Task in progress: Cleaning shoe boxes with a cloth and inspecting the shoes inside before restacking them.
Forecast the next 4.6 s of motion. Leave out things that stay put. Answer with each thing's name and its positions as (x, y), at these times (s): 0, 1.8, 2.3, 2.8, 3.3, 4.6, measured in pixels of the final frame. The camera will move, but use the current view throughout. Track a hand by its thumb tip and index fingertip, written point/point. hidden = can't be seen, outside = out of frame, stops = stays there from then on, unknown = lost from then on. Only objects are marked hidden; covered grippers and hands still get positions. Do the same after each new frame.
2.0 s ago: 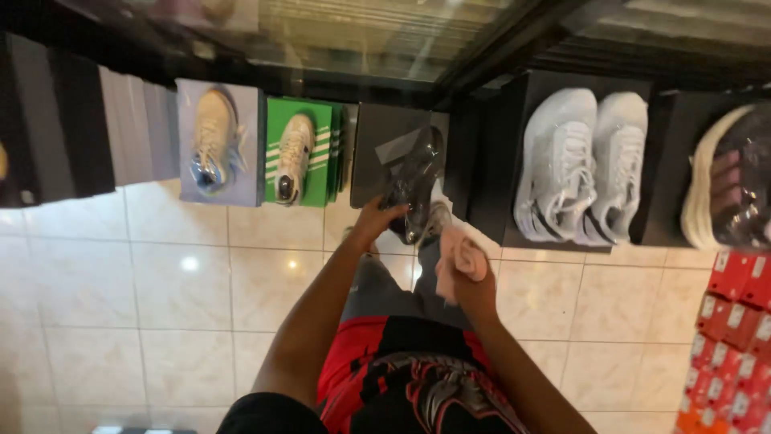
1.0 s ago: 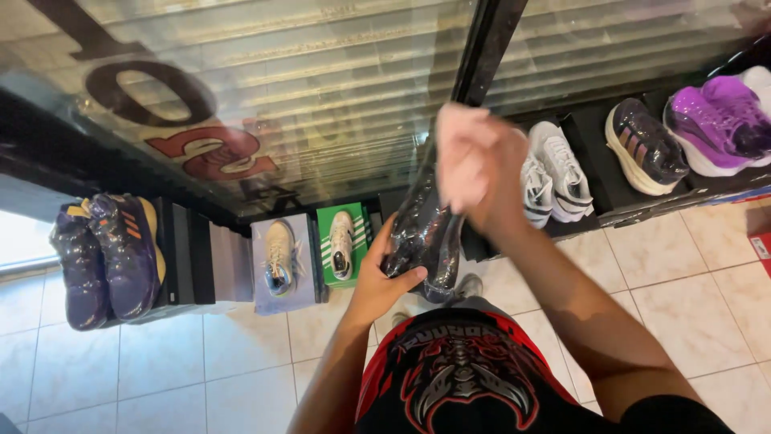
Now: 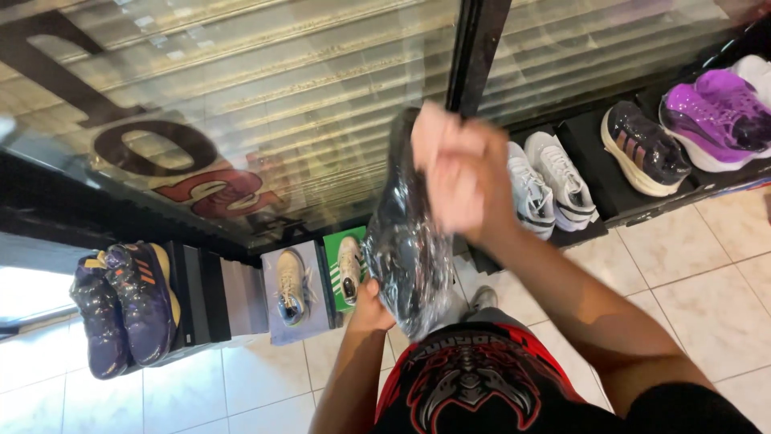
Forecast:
black shoe wrapped in clear plastic: (407, 235) (434, 228) (360, 202) (359, 223) (401, 252) (445, 345)
pink cloth: (448, 169) (446, 137) (404, 217) (441, 288) (446, 254) (448, 314)
left hand: (379, 275)/(401, 255) (420, 262)/(401, 225) (355, 254)/(366, 223) (336, 249)/(371, 218) (385, 283)/(372, 252) (464, 360)/(428, 351)
right hand: (440, 176)/(439, 167) (438, 188)/(423, 165) (407, 279)/(389, 272) (425, 271)/(418, 288) (445, 282)/(440, 279) (447, 318)/(438, 303)

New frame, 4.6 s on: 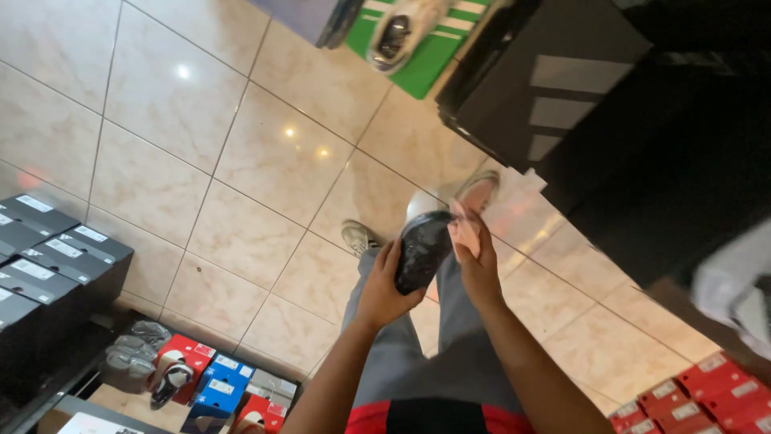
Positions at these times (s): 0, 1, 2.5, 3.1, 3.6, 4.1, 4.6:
black shoe wrapped in clear plastic: (423, 250) (353, 158) (443, 54) stops
pink cloth: (465, 231) (388, 171) (571, 113) (538, 31) (525, 106) (525, 24) (448, 129)
black shoe box with three grey stripes: (552, 84) hidden (555, 84) (549, 114) (558, 83) (556, 110) (551, 99)
left hand: (423, 287)/(398, 232) (358, 181)/(332, 162) (511, 107)/(488, 70) (476, 129)/(459, 102) (531, 149)/(523, 112) (524, 30)/(518, 38) (449, 146)/(443, 134)
right hand: (460, 234)/(471, 206) (379, 176)/(383, 163) (571, 114)/(609, 103) (536, 38)/(555, 13) (533, 141)/(588, 114) (548, 151)/(561, 140) (543, 147)/(592, 138)

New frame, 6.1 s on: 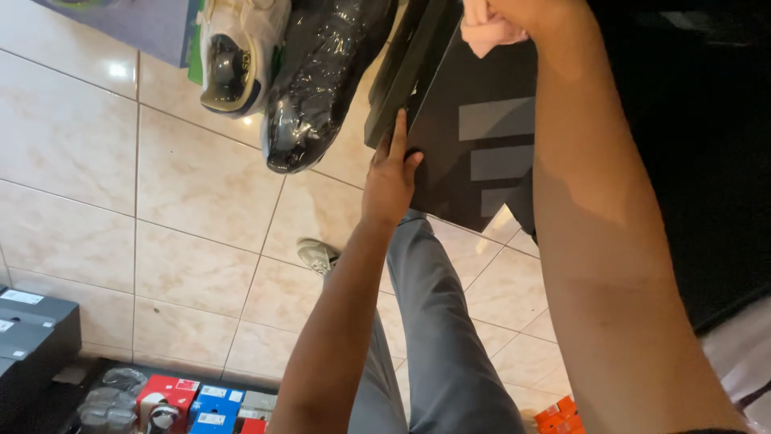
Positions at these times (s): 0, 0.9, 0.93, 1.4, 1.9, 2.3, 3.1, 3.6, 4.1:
pink cloth: (488, 27) (402, 209) (397, 207) (509, 219) (424, 174) (446, 69) (475, 321) (468, 276) (392, 302)
black shoe box with three grey stripes: (482, 118) (474, 149) (475, 152) (490, 159) (457, 165) (436, 156) (493, 156) (475, 145) (300, 241)
left hand: (416, 152)/(398, 113) (418, 153)/(404, 113) (419, 152)/(405, 112) (417, 166)/(407, 127) (384, 250)/(358, 176) (336, 226)/(312, 154) (438, 216)/(438, 168) (424, 204)/(382, 149) (304, 273)/(279, 254)
right hand: (495, 30)/(507, 31) (387, 204)/(386, 200) (386, 201)/(386, 196) (518, 209)/(529, 190) (367, 240)/(377, 200) (365, 116)/(387, 53) (474, 300)/(473, 275) (460, 241)/(475, 216) (363, 285)/(368, 256)

